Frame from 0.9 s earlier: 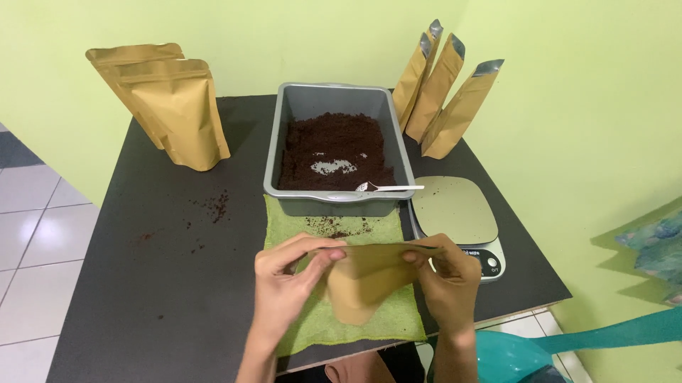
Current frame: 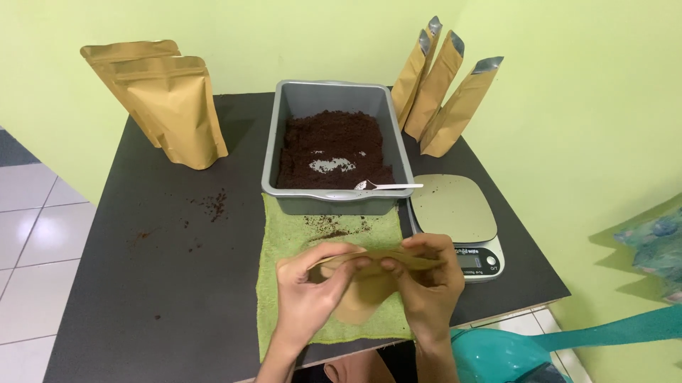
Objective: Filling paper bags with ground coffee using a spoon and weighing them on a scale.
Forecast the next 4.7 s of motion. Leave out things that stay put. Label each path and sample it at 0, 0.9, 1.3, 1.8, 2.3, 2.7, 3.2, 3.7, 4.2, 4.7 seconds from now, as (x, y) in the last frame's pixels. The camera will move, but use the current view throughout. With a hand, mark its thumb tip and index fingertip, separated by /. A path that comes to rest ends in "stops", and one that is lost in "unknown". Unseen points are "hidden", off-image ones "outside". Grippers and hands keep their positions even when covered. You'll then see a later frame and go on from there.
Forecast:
filled kraft paper pouch: (361, 286) (309, 246) (180, 121) (178, 143) stops
flat kraft paper pouch: (460, 109) (460, 109) (460, 109) (460, 109) (470, 109) (414, 173) (371, 158) (218, 85) (275, 95) (294, 101)
small metal spoon: (387, 186) (387, 186) (387, 186) (387, 186) (387, 186) (387, 186) (387, 186) (370, 186) (353, 116) (355, 122)
left hand: (359, 256)/(364, 252) (240, 193)/(253, 199) (107, 70)/(121, 96) (171, 45)/(162, 29) (349, 131)/(349, 115) (391, 263)/(386, 84) (379, 212)/(367, 93) (269, 99)/(151, 12) (306, 118)/(233, 44) (319, 131)/(261, 52)
right hand: (386, 258)/(406, 245) (475, 264)/(462, 257) (461, 260)/(440, 256) (523, 138)/(516, 140) (478, 89)/(496, 86) (452, 223)/(496, 189) (506, 122)/(497, 92) (394, 185)/(403, 190) (373, 122)/(369, 111) (377, 124)/(370, 118)

